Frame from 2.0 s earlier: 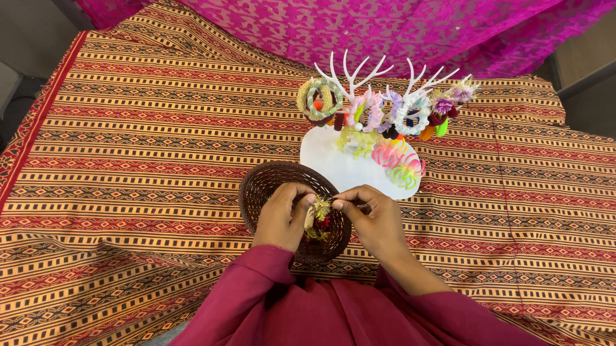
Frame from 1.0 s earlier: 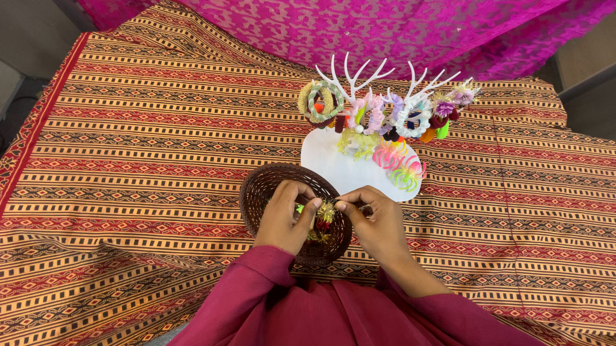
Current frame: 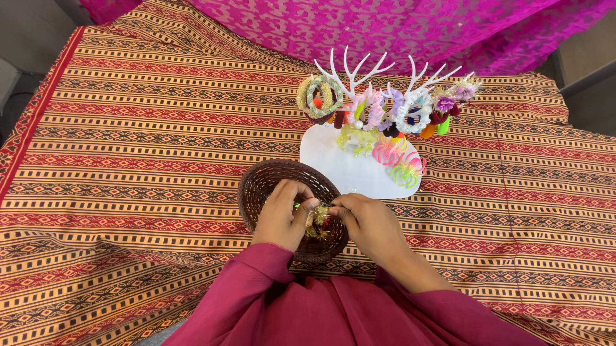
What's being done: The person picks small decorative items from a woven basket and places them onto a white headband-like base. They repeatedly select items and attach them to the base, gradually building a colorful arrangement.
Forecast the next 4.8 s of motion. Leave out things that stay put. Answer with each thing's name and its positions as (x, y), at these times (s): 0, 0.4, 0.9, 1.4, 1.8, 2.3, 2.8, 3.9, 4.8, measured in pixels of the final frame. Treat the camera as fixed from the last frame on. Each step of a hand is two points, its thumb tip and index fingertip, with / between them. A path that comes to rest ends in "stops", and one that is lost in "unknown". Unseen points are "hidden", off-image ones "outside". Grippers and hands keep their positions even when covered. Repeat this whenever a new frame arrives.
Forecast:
yellow-gold tinsel hair clip: (321, 212) (330, 202) (370, 164) (417, 117) (423, 114) (430, 100) (401, 123) (334, 191) (360, 150)
left hand: (314, 201)/(307, 198) (308, 193)/(305, 190) (316, 217)/(306, 205) (315, 225)/(305, 204) (315, 224)/(305, 202) (315, 225)/(306, 202) (315, 224)/(306, 202) (329, 179)/(326, 179) (323, 192)/(320, 196)
right hand: (334, 210)/(335, 206) (348, 202)/(344, 200) (381, 165)/(376, 168) (420, 125)/(409, 127) (423, 121)/(412, 126) (429, 109)/(416, 113) (409, 131)/(399, 135) (348, 192)/(343, 182) (369, 159)/(368, 156)

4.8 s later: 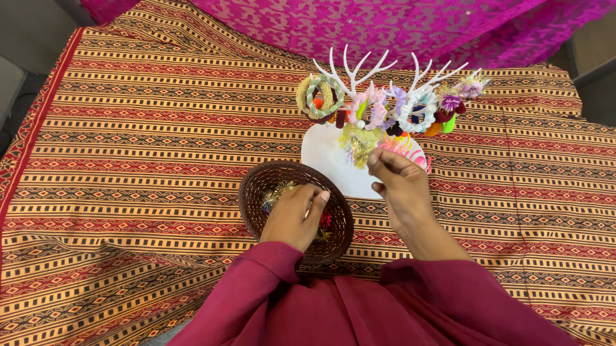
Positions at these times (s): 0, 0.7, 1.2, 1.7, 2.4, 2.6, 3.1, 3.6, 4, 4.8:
yellow-gold tinsel hair clip: (362, 151) (370, 102) (371, 100) (371, 92) (370, 97) (367, 97) (359, 96) (361, 102) stops
left hand: (325, 195)/(321, 198) (326, 218)/(317, 215) (327, 219)/(319, 217) (327, 219)/(319, 217) (327, 219)/(319, 216) (327, 219)/(319, 216) (327, 220)/(320, 218) (310, 135)/(300, 113) (326, 94)/(317, 49) (326, 103)/(316, 48)
right hand: (372, 160)/(371, 157) (381, 108)/(385, 107) (381, 110)/(386, 107) (381, 99)/(386, 95) (391, 89)/(394, 83) (390, 89)/(390, 83) (385, 88)/(383, 82) (388, 91)/(385, 86) (385, 91)/(384, 85) (382, 91)/(380, 84)

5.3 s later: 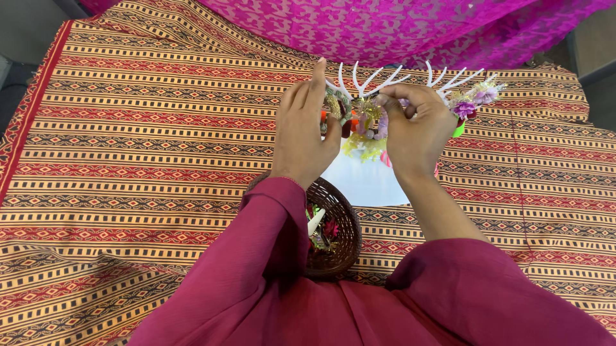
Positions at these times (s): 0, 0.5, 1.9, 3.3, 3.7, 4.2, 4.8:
pale gold tinsel hair clip: hidden hidden hidden hidden (327, 220) (326, 207) (308, 202)
left hand: (327, 119)/(316, 57) (308, 129)/(299, 86) (310, 251)/(307, 232) (312, 241)/(307, 228) (312, 236)/(320, 207) (319, 223)/(320, 203) (318, 212)/(303, 196)
right hand: (381, 98)/(384, 90) (379, 116)/(383, 112) (334, 246)/(332, 235) (321, 245)/(326, 235) (324, 228)/(328, 218) (331, 205)/(331, 202) (320, 225)/(319, 211)

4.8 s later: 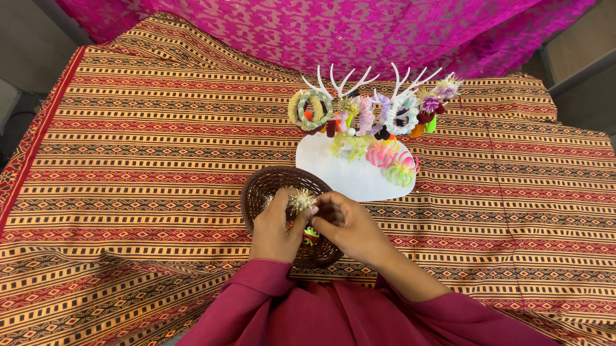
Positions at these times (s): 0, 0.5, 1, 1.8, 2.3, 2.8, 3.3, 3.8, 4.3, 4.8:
pale gold tinsel hair clip: (303, 200) (299, 201) (303, 208) (305, 211) (311, 209) (312, 214) (322, 194) (336, 177) (362, 145) (391, 114)
left hand: (313, 208)/(298, 194) (307, 205)/(301, 195) (313, 210)/(307, 201) (315, 214)/(309, 204) (317, 214)/(314, 207) (313, 216)/(313, 209) (311, 207)/(307, 203) (315, 223)/(307, 216) (316, 201)/(317, 191) (341, 149)/(358, 107)
right hand: (315, 223)/(313, 209) (319, 212)/(315, 204) (322, 208)/(321, 201) (323, 211)/(323, 204) (330, 210)/(327, 201) (326, 218)/(326, 207) (342, 201)/(344, 192) (352, 189)/(355, 184) (368, 163)/(371, 163) (384, 140)/(386, 143)

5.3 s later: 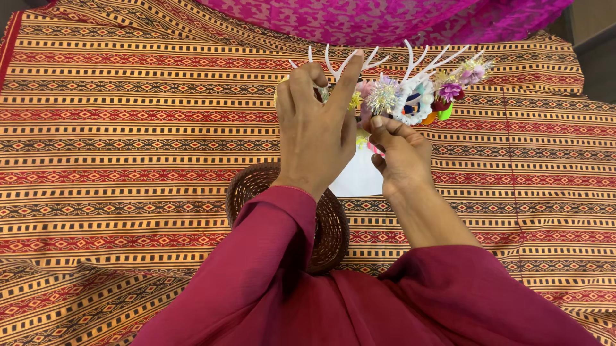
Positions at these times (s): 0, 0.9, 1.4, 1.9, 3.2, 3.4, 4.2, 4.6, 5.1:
pale gold tinsel hair clip: (383, 94) (383, 88) (387, 91) (366, 106) stops
dark gold tinsel hair clip: (267, 193) (267, 193) (267, 193) (267, 193) (267, 193) (267, 193) (288, 206) (298, 212) (312, 211)
left hand: (338, 116)/(358, 58) (348, 115)/(360, 70) (347, 119)/(359, 69) (329, 157)/(331, 118) (286, 224)/(261, 193) (283, 230)/(264, 192) (282, 225)/(281, 201) (296, 228)/(298, 206) (315, 243)/(319, 215)
right hand: (373, 120)/(372, 123) (375, 113)/(376, 114) (378, 116)/(378, 117) (364, 151)/(359, 151) (322, 256)/(312, 240) (322, 256)/(312, 241) (317, 258)/(311, 247) (313, 240)/(312, 209) (325, 223)/(314, 215)

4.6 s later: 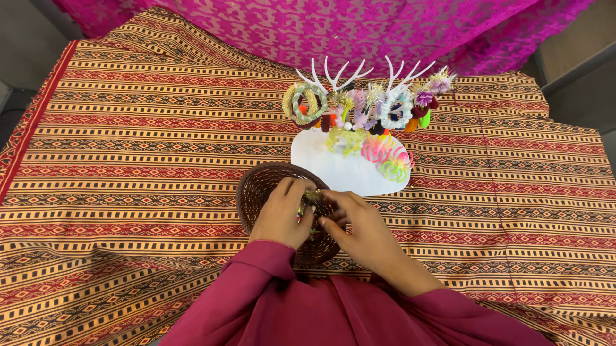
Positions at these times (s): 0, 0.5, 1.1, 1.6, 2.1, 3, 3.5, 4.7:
dark gold tinsel hair clip: (311, 197) (324, 196) (340, 194) (331, 185) (321, 190) (327, 188) (326, 190) (321, 105)
left hand: (308, 212)/(311, 191) (327, 222)/(332, 194) (336, 214)/(335, 194) (329, 204)/(315, 176) (323, 201)/(313, 182) (327, 199)/(315, 187) (330, 201)/(316, 188) (296, 100)/(292, 74)
right hand: (324, 222)/(324, 194) (336, 205)/(325, 200) (342, 202)/(344, 189) (359, 190)/(340, 188) (337, 207)/(332, 200) (338, 207)/(334, 200) (338, 210)/(340, 200) (332, 132)/(351, 141)

